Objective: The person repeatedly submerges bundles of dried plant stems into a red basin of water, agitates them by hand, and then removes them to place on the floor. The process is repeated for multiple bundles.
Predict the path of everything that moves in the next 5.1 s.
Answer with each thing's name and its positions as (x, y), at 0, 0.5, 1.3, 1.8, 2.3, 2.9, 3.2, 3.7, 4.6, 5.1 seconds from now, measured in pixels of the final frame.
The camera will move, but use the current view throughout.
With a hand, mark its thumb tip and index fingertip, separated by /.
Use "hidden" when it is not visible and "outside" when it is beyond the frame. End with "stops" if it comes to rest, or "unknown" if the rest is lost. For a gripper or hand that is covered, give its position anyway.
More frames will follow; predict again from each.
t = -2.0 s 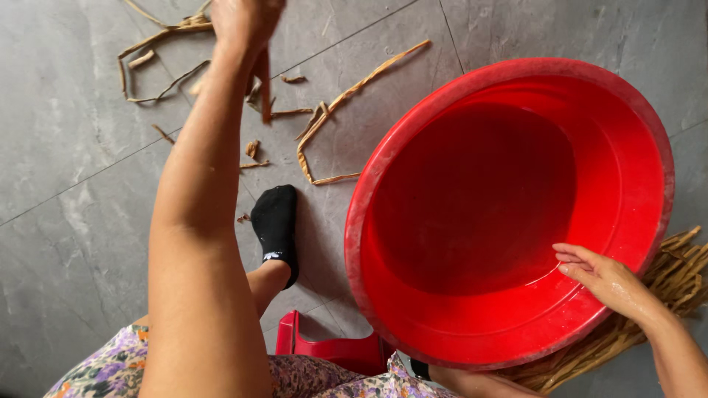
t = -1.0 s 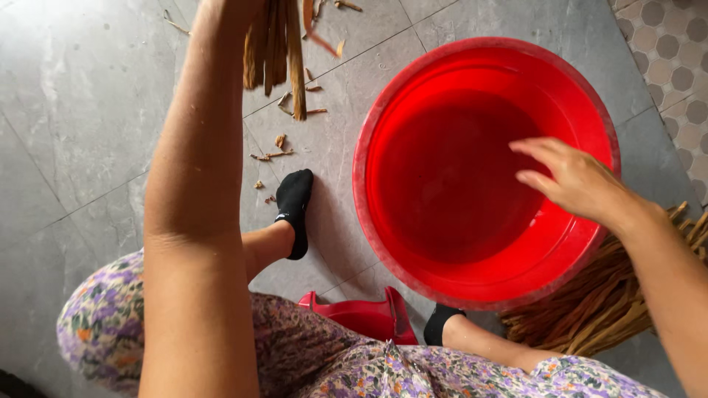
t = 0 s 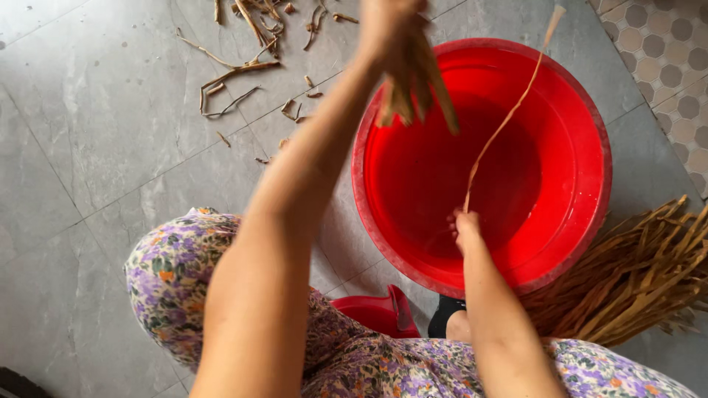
small bundle of dried plant stems: (414, 61) (463, 105) (442, 148) (441, 142) (436, 143) (447, 159) (427, 150) (471, 195) (457, 150) (469, 164)
left hand: (451, 3)/outside (448, 151)/(434, 133) (450, 165)/(453, 188) (422, 153)/(450, 160) (433, 141)/(463, 163) (453, 163)/(451, 186) (443, 173)/(437, 181) (469, 224)/(464, 231) (455, 144)/(465, 163) (457, 195)/(453, 183)
right hand: (451, 197)/(448, 198) (455, 184)/(449, 187) (432, 181)/(440, 173) (425, 169)/(434, 163) (422, 167)/(421, 169) (441, 167)/(447, 172) (473, 167)/(470, 172) (456, 181)/(458, 188) (446, 154)/(461, 147) (478, 156)/(472, 161)

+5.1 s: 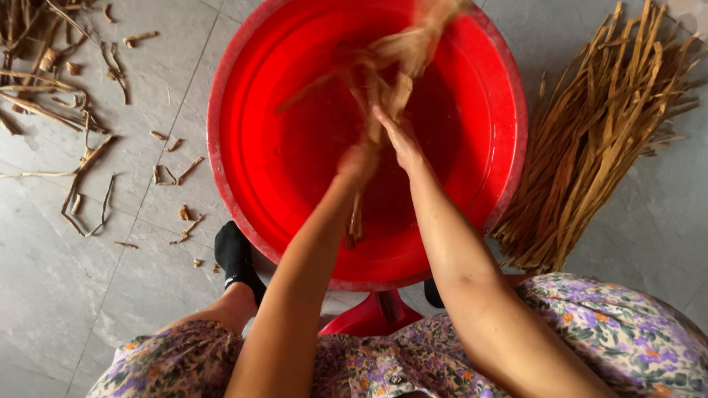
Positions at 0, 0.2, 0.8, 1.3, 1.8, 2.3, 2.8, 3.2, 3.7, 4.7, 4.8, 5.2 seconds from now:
small bundle of dried plant stems: (378, 108) (406, 160) (369, 122) (368, 123) (337, 101) (355, 118) (338, 132) (406, 157) (315, 130) (360, 160) (366, 185) (375, 163)
left hand: (385, 149)/(376, 136) (408, 204)/(408, 186) (351, 118)/(381, 118) (386, 129)/(377, 134) (341, 56)/(346, 57) (319, 113)/(312, 109) (363, 142)/(353, 137) (394, 190)/(386, 177) (337, 121)/(323, 95) (365, 143)/(370, 140) (379, 149)/(379, 146) (386, 152)/(390, 140)
right hand: (377, 104)/(380, 103) (383, 125)/(387, 129) (350, 106)/(347, 125) (371, 104)/(366, 112) (521, 4)/(509, 3) (405, 101)/(410, 107) (366, 121)/(367, 125) (399, 107)/(399, 111) (308, 125)/(329, 99) (371, 100)/(372, 98) (356, 105)/(350, 98) (420, 91)/(416, 109)

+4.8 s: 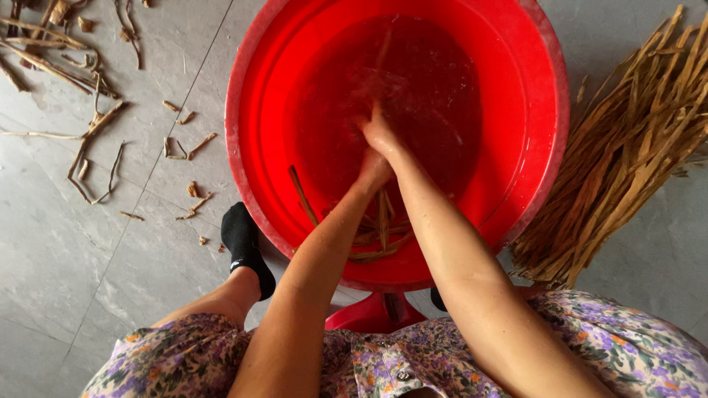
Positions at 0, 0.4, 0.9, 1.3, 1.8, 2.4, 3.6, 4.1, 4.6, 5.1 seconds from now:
small bundle of dried plant stems: (381, 177) (393, 156) (395, 138) (370, 105) (360, 99) (382, 124) (382, 124) (386, 111) stops
left hand: (399, 141)/(399, 137) (407, 146)/(412, 133) (410, 110)/(416, 104) (331, 62)/(322, 49) (365, 112)/(385, 107) (355, 119)/(353, 111) (383, 156)/(377, 147) (392, 146)/(392, 135) (382, 136)/(401, 139) (381, 135)/(388, 139)
right hand: (380, 92)/(374, 83) (450, 84)/(441, 101) (428, 56)/(413, 68) (430, 91)/(425, 95) (377, 94)/(404, 81) (451, 107)/(442, 116) (467, 70)/(469, 92) (408, 141)/(415, 136) (391, 140)/(388, 129) (385, 159)/(383, 140)

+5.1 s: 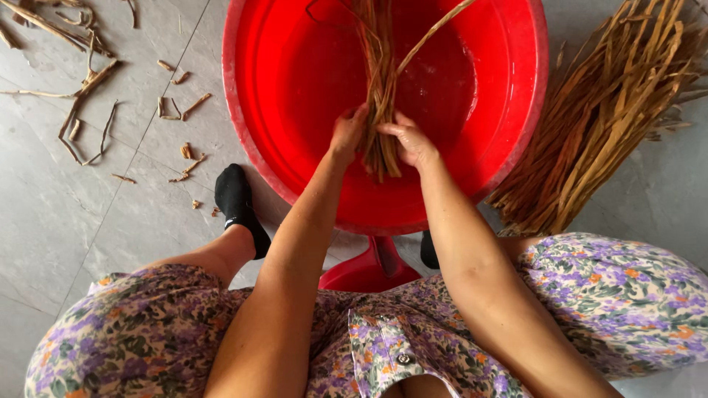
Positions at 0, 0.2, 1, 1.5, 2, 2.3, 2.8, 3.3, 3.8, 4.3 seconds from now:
small bundle of dried plant stems: (381, 77) (388, 83) (389, 83) (364, 92) (388, 55) (390, 39) (372, 54) (395, 38) outside (643, 141)
left hand: (373, 97)/(379, 105) (386, 120)/(380, 122) (365, 126)/(367, 120) (385, 111)/(382, 113) (296, 6)/(318, 16) (319, 64)/(325, 67) (403, 92)/(408, 107) outside outside outside
right hand: (377, 122)/(374, 105) (375, 135)/(377, 116) (377, 140)/(380, 140) (373, 159)/(374, 154) (485, 102)/(486, 80) (419, 110)/(430, 96) (416, 136)/(413, 135) (476, 97)/(498, 78) (533, 35)/(549, 26) (601, 154)/(627, 165)

